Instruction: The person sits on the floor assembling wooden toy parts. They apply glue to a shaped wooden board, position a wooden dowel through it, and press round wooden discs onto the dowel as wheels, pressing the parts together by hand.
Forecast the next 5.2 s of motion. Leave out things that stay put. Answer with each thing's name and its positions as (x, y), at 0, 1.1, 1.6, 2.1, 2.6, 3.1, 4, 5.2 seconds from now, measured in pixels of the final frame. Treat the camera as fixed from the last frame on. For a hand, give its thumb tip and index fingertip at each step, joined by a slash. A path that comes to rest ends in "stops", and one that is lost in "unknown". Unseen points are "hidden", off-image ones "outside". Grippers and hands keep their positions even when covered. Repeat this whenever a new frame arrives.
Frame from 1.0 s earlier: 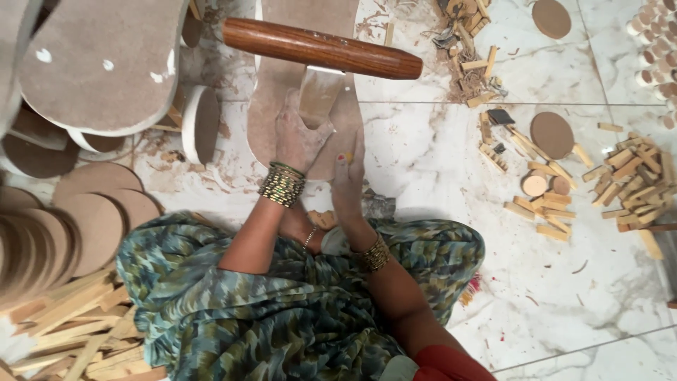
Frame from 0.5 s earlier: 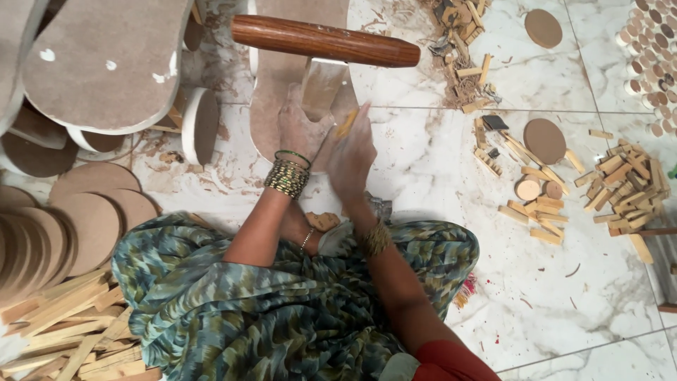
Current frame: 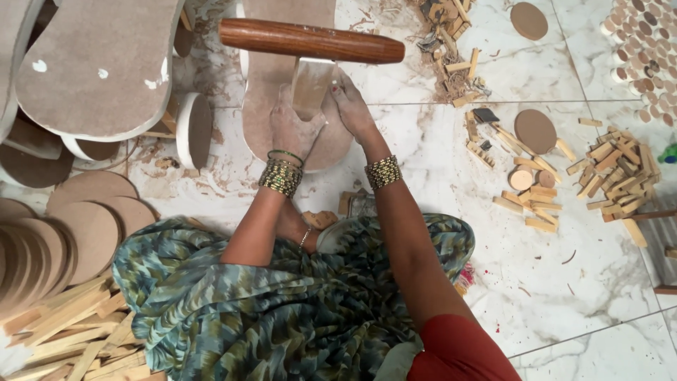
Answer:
wooden toy scooter with brown handlebar: (293, 61) (326, 73) (343, 116) (345, 110) (341, 111) (330, 115) (323, 118) (319, 115)
small folded sandpaper piece: hidden hidden (325, 174) (284, 170) (365, 161) (435, 154) (445, 111) (423, 82)
left hand: (322, 113)/(299, 88) (311, 130)/(300, 79) (300, 121)/(272, 83) (304, 118)/(286, 89) (302, 112)/(288, 86) (285, 117)/(277, 107) (283, 128)/(274, 113) (270, 115)/(264, 104)
right hand: (335, 86)/(339, 70) (346, 119)/(349, 109) (316, 173)/(334, 160) (293, 167)/(292, 148) (339, 159)/(338, 143) (417, 157)/(434, 136) (437, 112)/(454, 99) (416, 85)/(425, 73)

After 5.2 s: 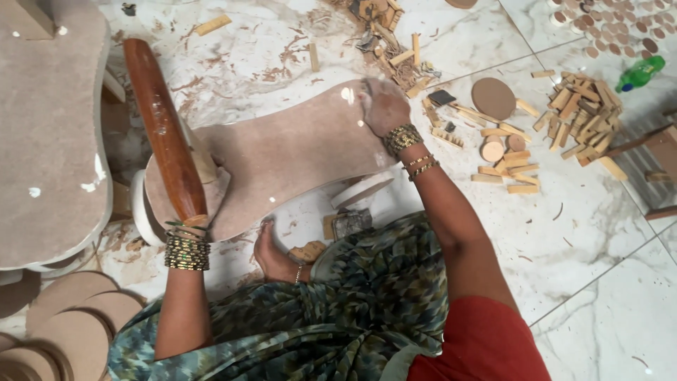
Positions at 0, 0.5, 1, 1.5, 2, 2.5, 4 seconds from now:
wooden toy scooter with brown handlebar: (273, 153) (276, 162) (261, 162) (265, 157) (248, 141) (244, 135) (236, 130)
small folded sandpaper piece: (367, 89) (415, 130) (380, 132) (344, 133) (299, 107) (301, 139) (289, 129)
left hand: (223, 169)/(214, 160) (218, 171)/(206, 162) (228, 197)/(212, 188) (248, 208)/(212, 192) (249, 216)/(213, 193) (251, 217)/(214, 194) (248, 204)/(198, 184)
right hand: (361, 93)/(367, 79) (394, 159)/(413, 147) (316, 163)/(344, 144) (329, 139)/(356, 117) (288, 108)/(298, 91) (300, 140)/(299, 127) (290, 139)/(289, 131)

